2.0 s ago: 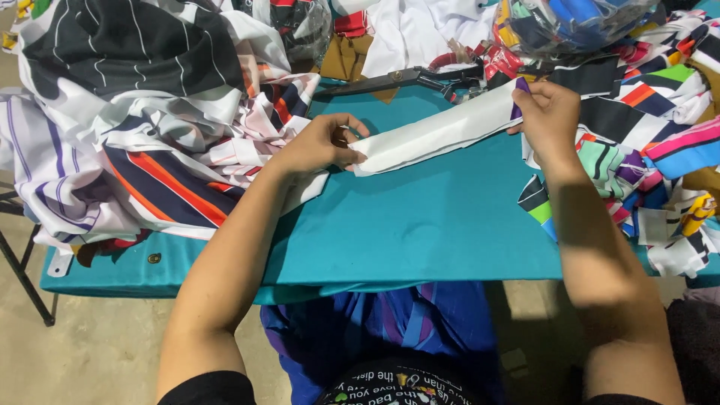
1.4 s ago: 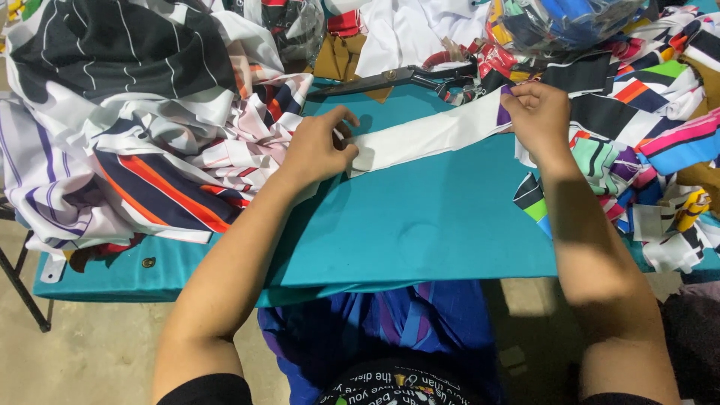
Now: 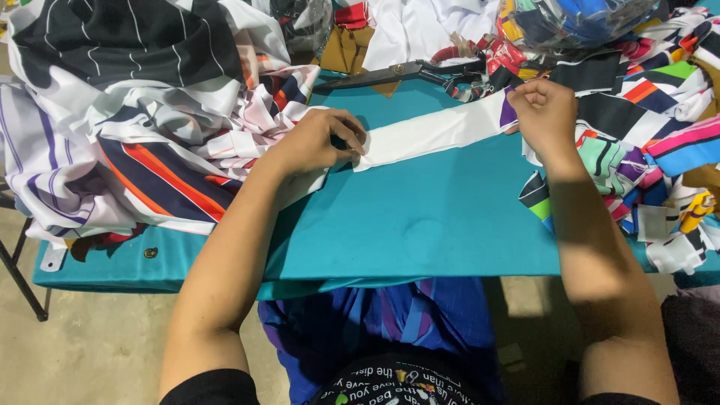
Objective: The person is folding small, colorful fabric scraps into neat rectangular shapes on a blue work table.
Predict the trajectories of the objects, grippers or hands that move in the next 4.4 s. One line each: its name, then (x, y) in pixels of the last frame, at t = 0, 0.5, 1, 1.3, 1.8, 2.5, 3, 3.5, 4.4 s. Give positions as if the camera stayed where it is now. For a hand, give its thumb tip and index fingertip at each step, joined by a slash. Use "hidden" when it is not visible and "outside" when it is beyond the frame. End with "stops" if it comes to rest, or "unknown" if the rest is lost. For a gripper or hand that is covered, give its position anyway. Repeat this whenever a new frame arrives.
purple and white fabric strip: (435, 132) (434, 133) (434, 133) (434, 133) (434, 133) (429, 135) (403, 146) (355, 164) (398, 148)
left hand: (360, 156)/(368, 151) (357, 159)/(369, 153) (357, 151)/(363, 154) (353, 155)/(358, 160) (356, 159)/(361, 159) (353, 151)/(358, 138) (333, 127)/(343, 128) (340, 136)/(345, 130) (373, 150)/(382, 140)
right hand: (511, 96)/(511, 91) (510, 98)/(509, 94) (507, 94)/(507, 96) (507, 94)/(507, 95) (507, 94)/(506, 96) (506, 95)/(506, 96) (447, 103)/(443, 108) (346, 159)/(345, 146) (410, 127)/(432, 132)

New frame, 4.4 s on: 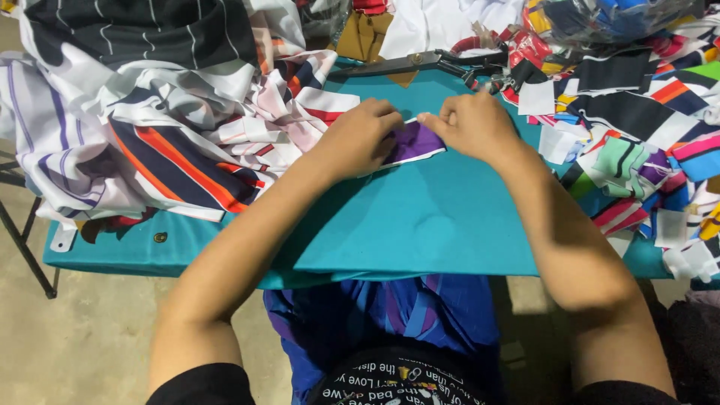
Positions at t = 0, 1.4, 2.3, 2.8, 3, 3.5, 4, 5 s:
purple and white fabric strip: (414, 142) (418, 136) (417, 139) (419, 138) (420, 139) (420, 138) (402, 150) (399, 165)
left hand: (388, 143)/(398, 133) (393, 144)/(401, 125) (388, 166)/(394, 159) (390, 156)/(394, 156) (393, 164)/(394, 164) (397, 175)/(395, 170) (387, 122)/(377, 130) (398, 155)/(403, 123)
right hand: (427, 120)/(450, 126) (445, 102)/(444, 98) (444, 103)/(443, 97) (445, 102)/(441, 98) (444, 106)/(439, 102) (443, 105)/(443, 104) (412, 118)/(412, 113) (398, 139)/(398, 137)

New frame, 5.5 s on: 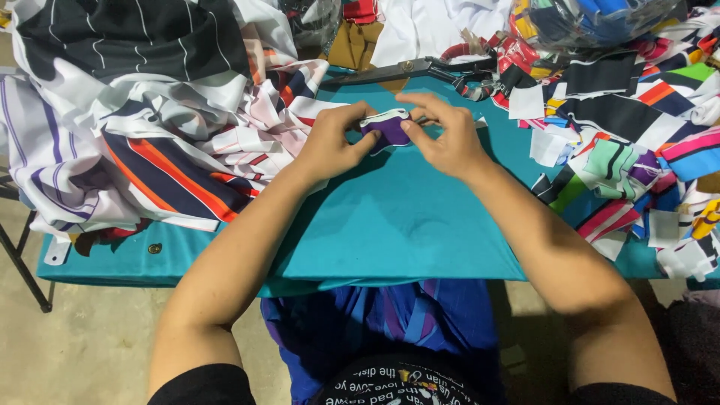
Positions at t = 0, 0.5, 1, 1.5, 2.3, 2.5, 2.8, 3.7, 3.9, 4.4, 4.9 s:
purple and white fabric strip: (387, 128) (386, 131) (389, 132) (393, 133) (393, 147) (398, 152) (397, 156) (386, 135) (385, 133) (385, 132) (398, 115)
left hand: (374, 134)/(379, 127) (380, 136)/(384, 125) (380, 128)/(385, 120) (378, 131)/(381, 129) (393, 149)/(399, 132) (391, 147)/(391, 148) (394, 153)/(396, 155) (380, 128)/(383, 117) (377, 126)/(380, 123) (374, 131)/(374, 122) (371, 126)/(374, 117)
right hand: (406, 117)/(396, 103) (395, 131)/(384, 103) (402, 121)/(388, 117) (411, 119)/(400, 120) (401, 131)/(396, 131) (399, 135)/(395, 135) (393, 137)/(393, 133) (400, 130)/(390, 120) (403, 127)/(390, 125) (405, 134)/(387, 126) (404, 118)/(403, 112)

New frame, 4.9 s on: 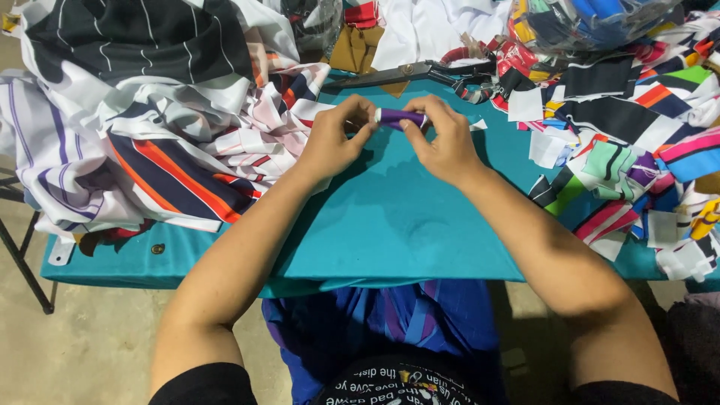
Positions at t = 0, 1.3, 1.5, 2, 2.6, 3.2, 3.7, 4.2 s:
purple and white fabric strip: (399, 117) (388, 136) (390, 128) (396, 131) (448, 77) hidden hidden hidden
left hand: (372, 128)/(376, 119) (385, 140)/(380, 143) (387, 132)/(382, 132) (395, 138)/(392, 137) (397, 130)/(404, 127) (403, 137)/(422, 139) (423, 123)/(429, 131) (449, 135)/(458, 133)
right hand: (405, 120)/(404, 114) (389, 134)/(389, 113) (395, 129)/(393, 123) (402, 133)/(399, 130) (457, 81)/(464, 92) outside (488, 118)/(495, 100) (389, 171)/(393, 94)

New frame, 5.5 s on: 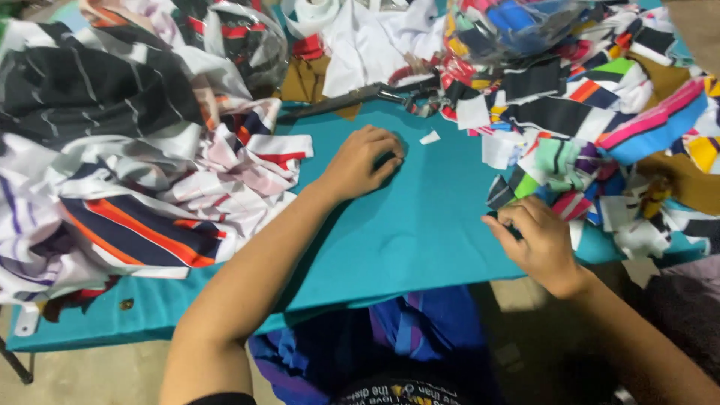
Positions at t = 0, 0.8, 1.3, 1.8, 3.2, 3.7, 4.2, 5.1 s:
mint green scrap with black stripes: (559, 162) (559, 162) (559, 162) (566, 173) (358, 159) (364, 158) (358, 134) (356, 153)
left hand: (400, 160)/(400, 159) (551, 217)/(581, 218) (527, 187)/(549, 192) (554, 175)/(558, 161) (342, 132)/(343, 134) (358, 145)/(355, 152) (323, 132)/(325, 118) (341, 141)/(347, 137)
right hand: (493, 220)/(503, 223) (537, 217)/(589, 149) (594, 220)/(623, 189) (602, 146)/(597, 148) (394, 129)/(363, 113) (354, 169)/(354, 142) (394, 126)/(386, 138) (356, 158)/(370, 166)

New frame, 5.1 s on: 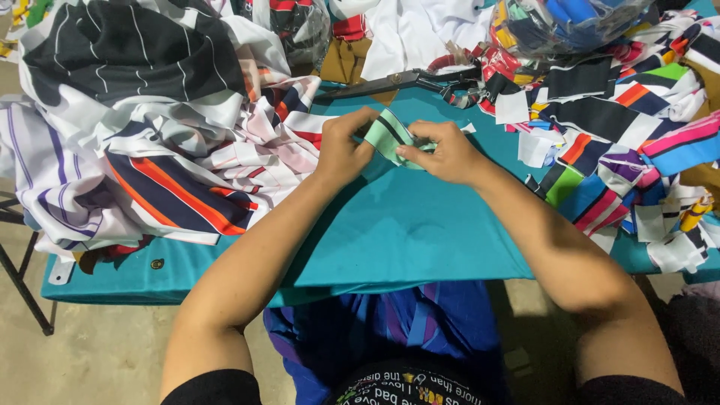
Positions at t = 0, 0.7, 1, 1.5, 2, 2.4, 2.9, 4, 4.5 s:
mint green scrap with black stripes: (394, 139) (400, 140) (419, 159) (404, 149) (397, 146) (391, 142) (392, 135) (395, 142) (398, 145)
left hand: (380, 126)/(387, 123) (353, 134)/(374, 104) (414, 158)/(420, 132) (382, 144)/(384, 121) (390, 133)/(391, 127) (390, 127)/(384, 127) (376, 115)/(380, 122) (390, 146)/(394, 142) (403, 150)/(398, 153)
right hand: (394, 145)/(407, 154) (412, 136)/(412, 141) (410, 145)/(408, 152) (414, 138)/(407, 136) (410, 139)/(403, 134) (408, 147)/(398, 120) (426, 123)/(416, 121) (426, 117)/(428, 108) (414, 127)/(413, 125)

